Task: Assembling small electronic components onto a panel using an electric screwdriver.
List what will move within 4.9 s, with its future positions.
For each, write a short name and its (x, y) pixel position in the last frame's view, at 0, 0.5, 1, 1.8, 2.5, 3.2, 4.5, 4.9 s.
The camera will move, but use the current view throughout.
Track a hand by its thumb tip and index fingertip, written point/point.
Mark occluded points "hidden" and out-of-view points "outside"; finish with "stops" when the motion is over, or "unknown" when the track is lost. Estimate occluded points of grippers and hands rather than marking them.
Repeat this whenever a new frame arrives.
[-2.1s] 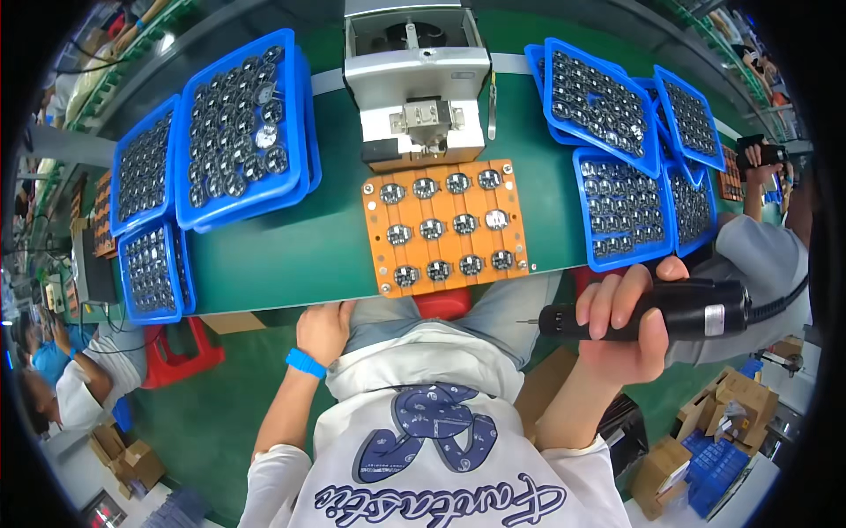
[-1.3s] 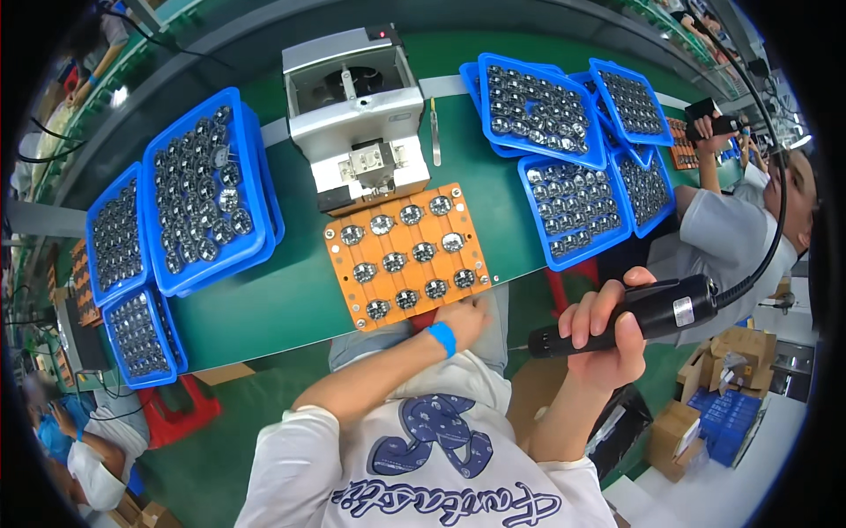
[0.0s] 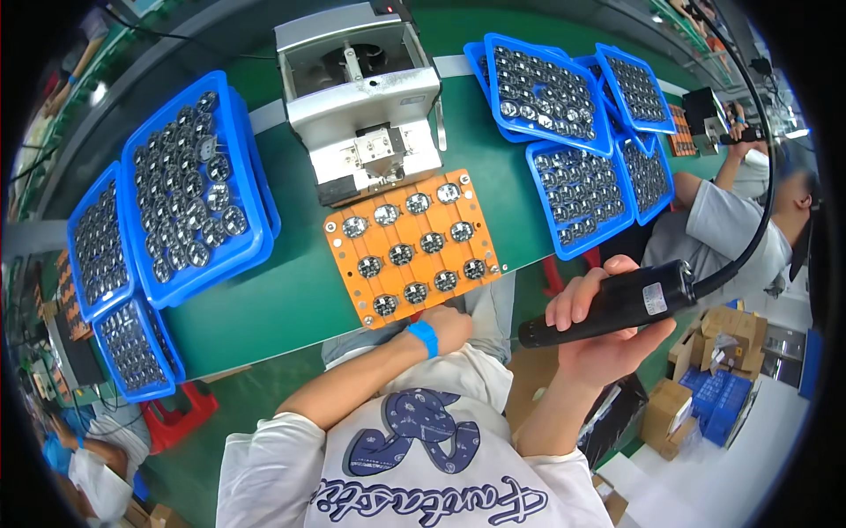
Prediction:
black electric screwdriver: (609, 305) (618, 276) (623, 269) (582, 201) (622, 244) (571, 233) (422, 2) (584, 90)
round black electronic component: (386, 214) (386, 214) (386, 214) (386, 214) (388, 213) (403, 235) (348, 252) (388, 218)
left hand: (459, 333)/(457, 332) (372, 369)/(375, 362) (338, 282)/(296, 242) (359, 303)/(307, 238) (388, 232)/(382, 207) (393, 257)/(383, 227) (352, 275)/(332, 242) (393, 238)/(386, 215)
right hand: (676, 326)/(613, 251) (683, 285)/(633, 225) (688, 292)/(653, 224) (659, 226)/(598, 144) (690, 268)/(630, 184) (512, 251)/(537, 199) (404, 37)/(423, 9) (506, 98)/(527, 55)

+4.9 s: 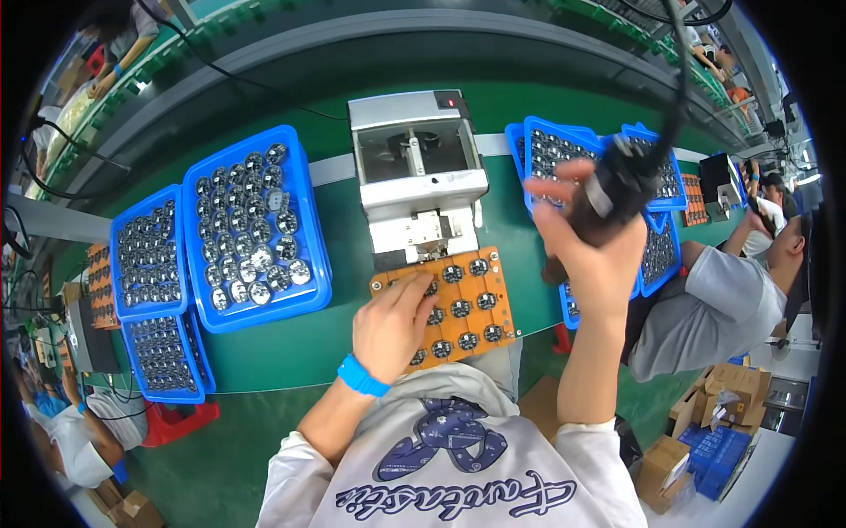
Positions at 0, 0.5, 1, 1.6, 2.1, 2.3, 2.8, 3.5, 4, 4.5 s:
black electric screwdriver: (603, 206) (621, 308) (626, 324) (614, 332) (612, 318) (609, 311) (607, 308) (614, 294) (608, 297) (609, 299)
left hand: (431, 300)/(427, 280) (431, 290)/(427, 274) (423, 291)/(423, 276) (411, 325)/(410, 297) (380, 324)/(368, 295) (390, 326)/(386, 297) (428, 337)/(437, 306) (398, 331)/(394, 300) (390, 354)/(381, 325) (390, 346)/(380, 317)
right hand: (541, 210)/(562, 169) (581, 310)/(601, 277) (649, 332)/(611, 287) (669, 342)/(605, 299) (677, 336)/(625, 266) (679, 326)/(618, 265) (670, 316)/(613, 267) (674, 332)/(625, 249) (672, 317)/(624, 251) (668, 326)/(630, 258)

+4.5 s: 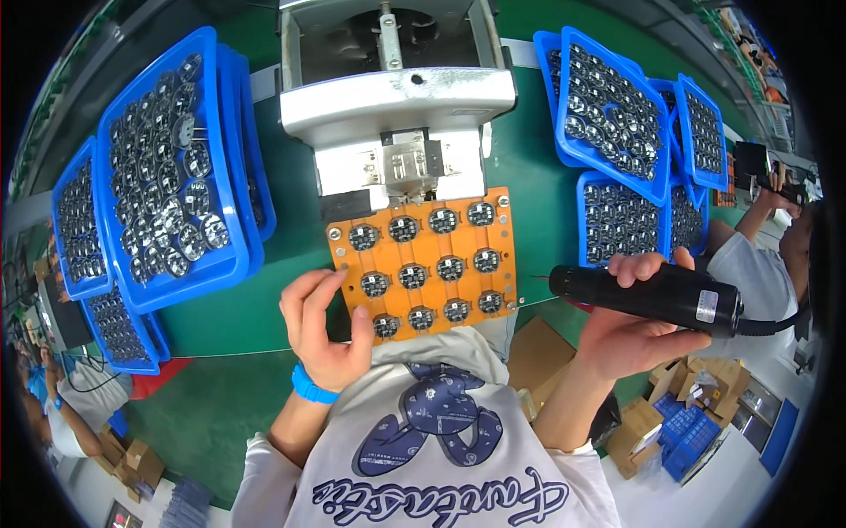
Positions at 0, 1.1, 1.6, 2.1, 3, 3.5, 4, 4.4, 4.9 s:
black electric screwdriver: (646, 294) (628, 290) (625, 294) (623, 293) (621, 297) stops
left hand: (356, 310)/(341, 275) (349, 324)/(341, 287) (349, 324)/(345, 288) (350, 323)/(346, 288) (339, 335)/(342, 290) (332, 343)/(342, 295) stops
right hand: (707, 354)/(683, 249) (693, 285)/(653, 240) (688, 283)/(649, 240) (688, 284)/(645, 240) (687, 288)/(643, 243) (686, 289)/(642, 248) stops

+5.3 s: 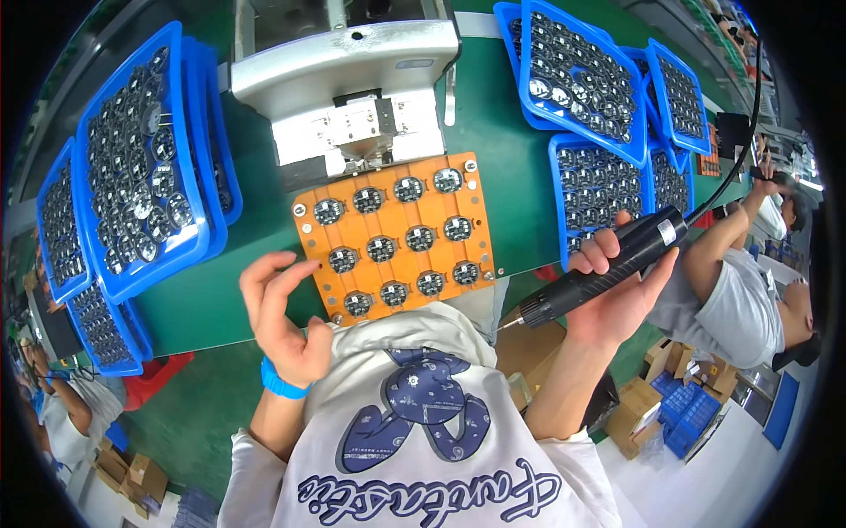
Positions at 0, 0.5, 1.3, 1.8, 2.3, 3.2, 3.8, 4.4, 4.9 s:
black electric screwdriver: (605, 268) (615, 274) (635, 286) (678, 316) (682, 313) (689, 312) (680, 262) (688, 174) (538, 20)
left hand: (309, 324)/(315, 272) (408, 322)/(415, 282) (452, 296)/(456, 270) (455, 295)/(459, 266) (449, 254)/(449, 225) (447, 258)/(448, 229) (439, 228)/(447, 192) (289, 265)/(304, 252) (282, 269)/(303, 253)
right hand: (676, 255)/(625, 215) (679, 265)/(636, 221) (701, 298)/(654, 233) (736, 395)/(718, 260) (752, 383)/(718, 243) (726, 432)/(748, 251) (751, 319)/(707, 204) (799, 351)/outside (811, 270)/outside

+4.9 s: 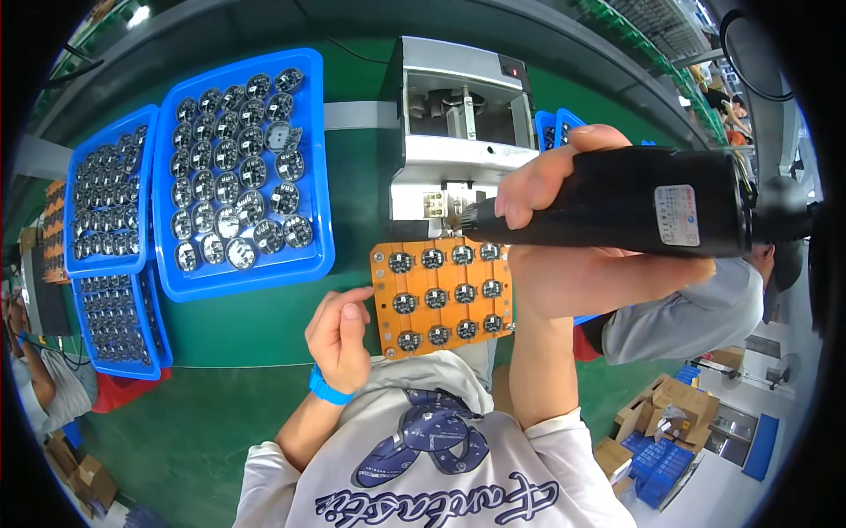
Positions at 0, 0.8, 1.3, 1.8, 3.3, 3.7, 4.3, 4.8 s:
black electric screwdriver: (612, 205) (619, 326) (600, 317) (594, 314) (646, 314) (656, 273) (601, 225) (619, 360)
left hand: (351, 303)/(368, 293) (460, 330)/(468, 297) (474, 316)/(483, 285) (475, 312)/(479, 287) (482, 305)/(488, 288) (454, 334)/(460, 312) (370, 314)/(370, 304) (384, 324)/(386, 309)
right hand: (709, 292)/(587, 122) (685, 387)/(650, 279) (663, 380)/(623, 271) (658, 384)/(612, 276) (714, 359)/(683, 262) (709, 289)/(709, 190) (529, 181)/(566, 144) (620, 343)/(652, 320)

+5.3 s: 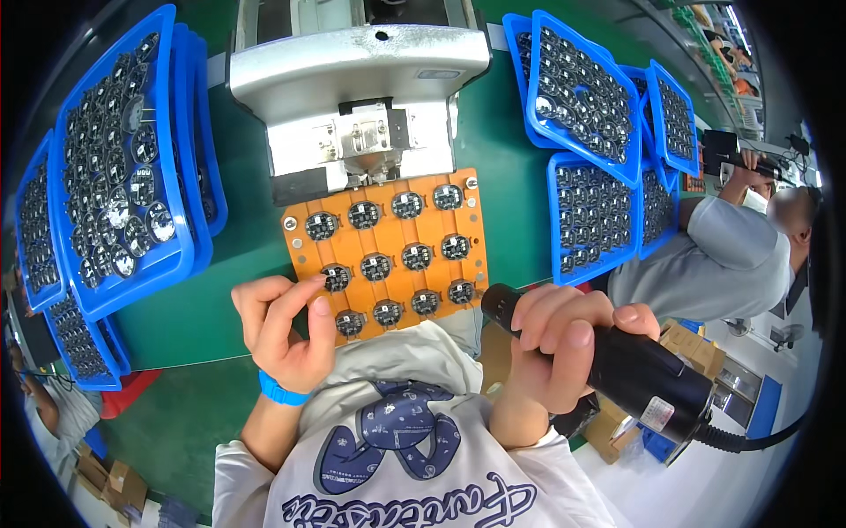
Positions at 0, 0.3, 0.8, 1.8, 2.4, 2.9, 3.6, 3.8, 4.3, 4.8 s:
black electric screwdriver: (599, 358) (592, 355) (591, 365) (621, 318) (639, 305) (579, 126) (631, 379) (612, 395) (591, 376) (570, 386)
left hand: (320, 301)/(316, 283) (318, 300)/(315, 282) (328, 298)/(327, 279) (326, 291)/(327, 277) (327, 295)/(329, 282) (328, 294)/(326, 279) (331, 303)/(327, 283) (366, 334)/(368, 312) (410, 335)/(425, 308) (405, 330)/(420, 303)
right hand: (576, 330)/(635, 301) (566, 325)/(617, 304) (554, 320)/(596, 312) (666, 297)/(679, 264) (703, 290)/(736, 231) (492, 31)/outside (653, 362)/(719, 298) (612, 375)/(675, 338) (560, 342)/(620, 311) (526, 355)/(581, 347)

